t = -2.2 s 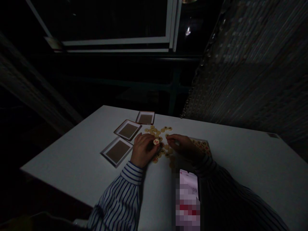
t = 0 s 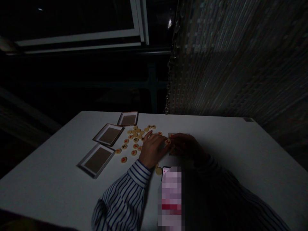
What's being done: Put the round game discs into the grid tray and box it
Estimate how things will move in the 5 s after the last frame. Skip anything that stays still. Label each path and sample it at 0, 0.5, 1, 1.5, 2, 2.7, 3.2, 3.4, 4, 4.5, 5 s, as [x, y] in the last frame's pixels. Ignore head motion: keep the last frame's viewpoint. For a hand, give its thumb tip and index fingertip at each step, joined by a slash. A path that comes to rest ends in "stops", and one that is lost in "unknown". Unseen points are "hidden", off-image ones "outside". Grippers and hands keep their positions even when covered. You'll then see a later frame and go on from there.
round wooden game disc: [167, 142] [172, 139] [171, 138] [171, 139] [171, 139] [182, 131] [180, 133] [180, 134] hidden hidden hidden
right hand: [172, 141]/[170, 140] [175, 139]/[173, 137] [175, 139]/[172, 137] [173, 140]/[170, 136] [171, 141]/[168, 140] [184, 134]/[182, 131] [181, 136]/[179, 133] [180, 137]/[179, 134] stops

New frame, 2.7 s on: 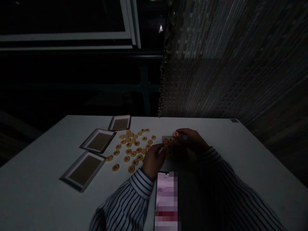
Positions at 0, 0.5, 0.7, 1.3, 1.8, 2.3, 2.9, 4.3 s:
right hand: [178, 136]/[175, 133] [174, 139]/[173, 135] [174, 139]/[173, 137] [172, 139]/[172, 137] [173, 139]/[172, 138] [174, 140]/[172, 139] [174, 140]/[172, 139] [183, 139]/[180, 137]

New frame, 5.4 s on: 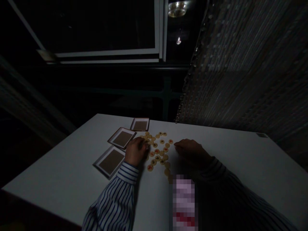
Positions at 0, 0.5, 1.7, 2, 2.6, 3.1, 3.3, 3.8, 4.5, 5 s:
round wooden game disc with red character: hidden hidden hidden hidden [143, 139] [145, 139] [146, 140] [153, 141] [170, 146] [178, 147]
left hand: [146, 143]/[145, 140] [142, 145]/[141, 141] [144, 144]/[144, 142] [144, 143]/[144, 143] [145, 141]/[143, 137] [146, 141]/[144, 137] [148, 142]/[145, 138] [155, 145]/[152, 139] [171, 149]/[169, 143] [179, 150]/[178, 142]
right hand: [177, 148]/[174, 145] [160, 147]/[159, 146] [153, 148]/[151, 145] [153, 148]/[151, 145] [154, 147]/[152, 145] [156, 143]/[154, 141] [159, 143]/[157, 140] [168, 142]/[166, 139] [183, 143]/[180, 140] [190, 144]/[185, 142]

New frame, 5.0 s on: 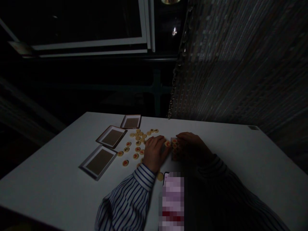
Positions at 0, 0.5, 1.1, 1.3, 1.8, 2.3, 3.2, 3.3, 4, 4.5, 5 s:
round wooden game disc with red character: [167, 144] [173, 145] [173, 145] [172, 144] [171, 143] [173, 141] [186, 136] [187, 137] [187, 140] hidden hidden
left hand: [168, 147]/[168, 139] [172, 149]/[171, 142] [173, 149]/[172, 143] [170, 146]/[171, 143] [169, 143]/[169, 141] [170, 144]/[171, 143] [179, 160]/[178, 148] stops
right hand: [179, 140]/[176, 138] [178, 145]/[174, 142] [176, 149]/[174, 145] [177, 145]/[173, 144] [173, 146]/[171, 145] [175, 145]/[173, 144] [188, 139]/[186, 134] [188, 140]/[187, 135] [189, 141]/[187, 138] [189, 141]/[187, 139] [188, 142]/[187, 140]

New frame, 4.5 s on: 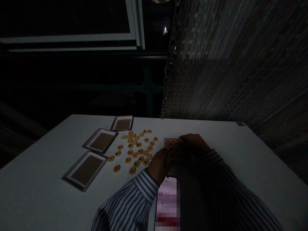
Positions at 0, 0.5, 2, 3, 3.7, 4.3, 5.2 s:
right hand: [182, 141]/[180, 139] [182, 142]/[180, 140] [182, 143]/[179, 141] [181, 144]/[179, 142] [181, 143]/[179, 142] [188, 142]/[186, 138] [188, 142]/[185, 140]

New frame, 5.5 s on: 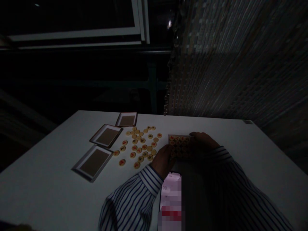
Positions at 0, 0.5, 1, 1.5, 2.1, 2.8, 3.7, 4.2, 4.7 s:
left hand: [174, 157]/[176, 148] [176, 161]/[177, 154] [168, 165]/[169, 159] [131, 146]/[131, 142] [126, 139]/[126, 134] [128, 142]/[127, 135] [133, 142]/[131, 135] stops
right hand: [193, 138]/[190, 136] [193, 134]/[191, 132] [190, 133]/[188, 130] [181, 134]/[178, 131] [162, 135]/[161, 135] [139, 140]/[138, 138] [134, 135]/[135, 133] stops

